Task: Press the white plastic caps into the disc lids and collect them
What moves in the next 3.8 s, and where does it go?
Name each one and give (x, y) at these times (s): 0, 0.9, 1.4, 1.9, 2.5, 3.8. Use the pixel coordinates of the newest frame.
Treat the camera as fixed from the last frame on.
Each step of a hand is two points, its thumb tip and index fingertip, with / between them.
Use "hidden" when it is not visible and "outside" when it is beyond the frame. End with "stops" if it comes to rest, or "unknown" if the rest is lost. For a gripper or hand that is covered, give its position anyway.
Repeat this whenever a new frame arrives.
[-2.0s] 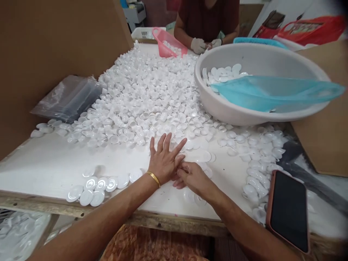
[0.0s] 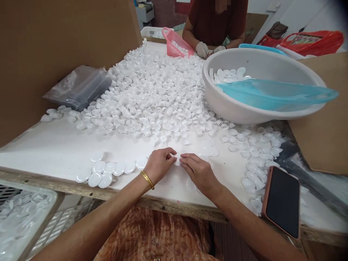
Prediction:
left hand: (175, 158)/(177, 156) (203, 147)/(208, 133) (189, 156)/(194, 142) (167, 154)/(172, 150) (166, 151)/(172, 148) (183, 142)/(197, 128)
right hand: (184, 163)/(178, 162) (198, 157)/(198, 154) (206, 169)/(205, 165) (193, 178)/(194, 179) (180, 154)/(180, 152) (179, 153)/(176, 152)

